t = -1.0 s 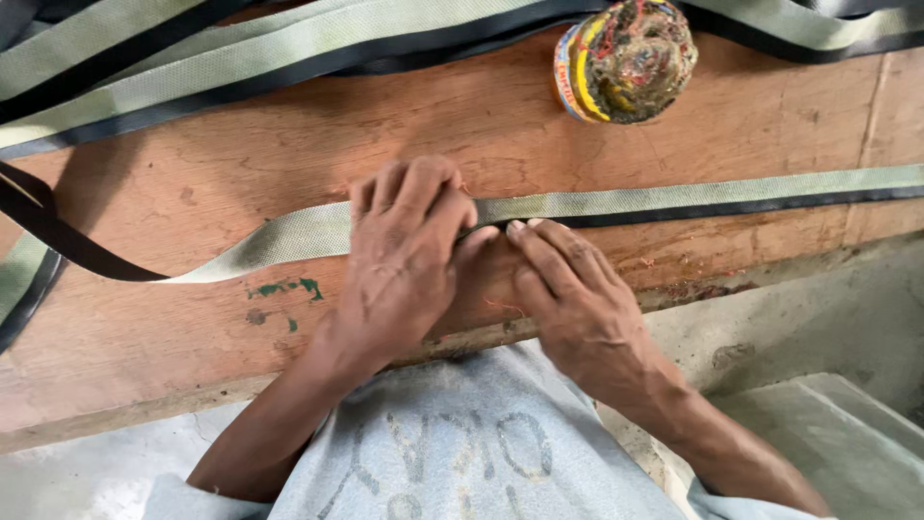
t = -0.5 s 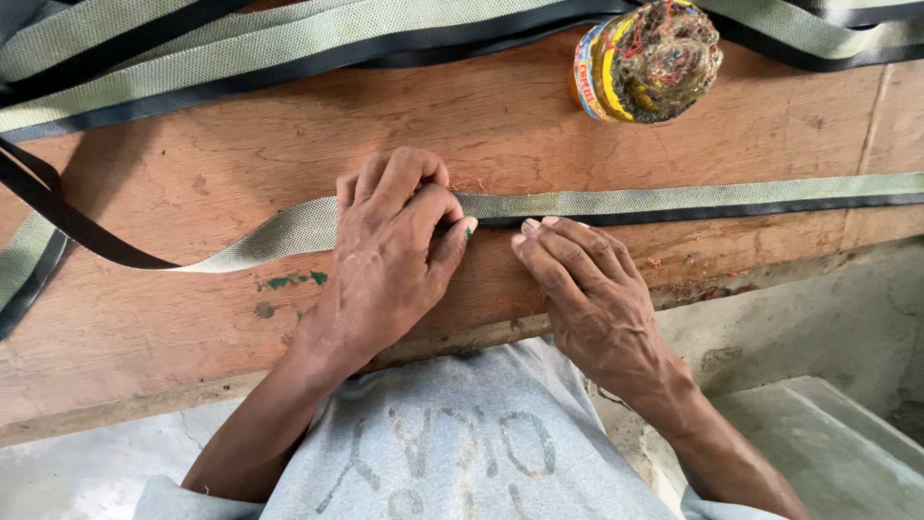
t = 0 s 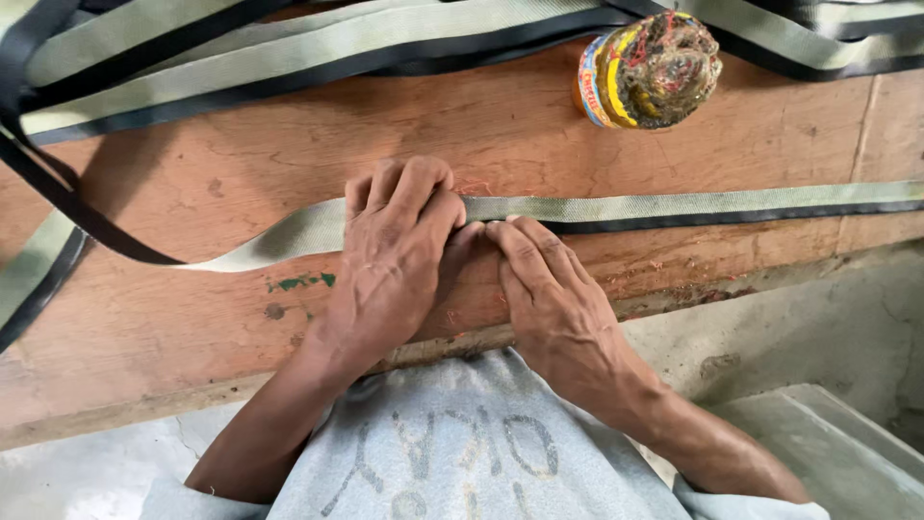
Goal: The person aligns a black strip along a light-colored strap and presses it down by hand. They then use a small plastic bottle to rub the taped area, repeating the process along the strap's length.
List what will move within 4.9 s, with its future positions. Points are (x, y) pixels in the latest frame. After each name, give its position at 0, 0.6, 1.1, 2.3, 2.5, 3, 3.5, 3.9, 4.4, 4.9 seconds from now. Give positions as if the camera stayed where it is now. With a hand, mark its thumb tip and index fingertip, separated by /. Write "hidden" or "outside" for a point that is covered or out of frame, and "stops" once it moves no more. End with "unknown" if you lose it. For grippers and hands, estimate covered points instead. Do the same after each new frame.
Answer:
long pale green woven strap with black edging: (484, 209) (464, 210) (447, 207) (410, 207) (407, 209) (385, 205) (368, 208) (380, 208) (527, 215) (532, 217)
left hand: (479, 228)/(452, 221) (442, 226)/(423, 223) (441, 222)/(410, 213) (389, 229)/(366, 224) (386, 225)/(362, 224) (375, 225)/(336, 215) (353, 229)/(325, 223) (349, 227)/(322, 220) (488, 231)/(469, 233) (524, 239)/(507, 230)
right hand: (521, 299)/(505, 249) (535, 289)/(489, 236) (505, 289)/(479, 244) (481, 292)/(446, 261) (475, 297)/(432, 240) (439, 282)/(424, 250) (452, 292)/(389, 232) (483, 291)/(422, 228) (728, 260)/(734, 225) (577, 282)/(551, 240)

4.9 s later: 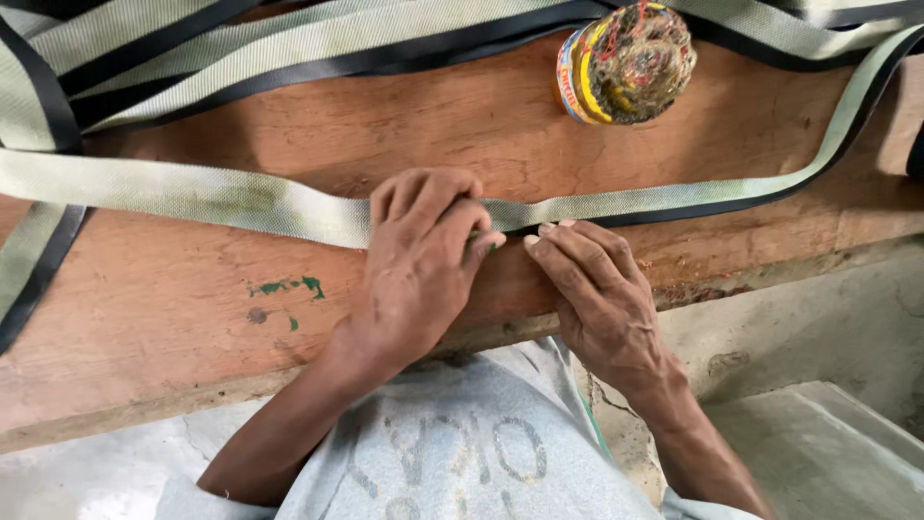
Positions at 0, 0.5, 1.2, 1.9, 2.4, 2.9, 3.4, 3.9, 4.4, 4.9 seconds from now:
long pale green woven strap with black edging: (513, 217) (502, 215) (484, 212) (470, 212) (449, 216) (436, 213) (410, 217) (399, 214) (375, 216) (364, 217)
left hand: (504, 238)/(486, 230) (483, 228)/(461, 228) (477, 233)/(449, 223) (460, 224)/(431, 220) (417, 234)/(397, 232) (425, 233)/(395, 228) (384, 232)/(354, 235) (392, 232)/(348, 227) (353, 234)/(329, 234) (358, 233)/(324, 229)
right hand: (562, 281)/(532, 239) (553, 285)/(523, 236) (527, 291)/(513, 272) (521, 282)/(486, 233) (512, 291)/(475, 248) (486, 296)/(468, 250) (490, 297)/(443, 252) (452, 300)/(424, 255) (461, 302)/(400, 239) (430, 299)/(405, 261)

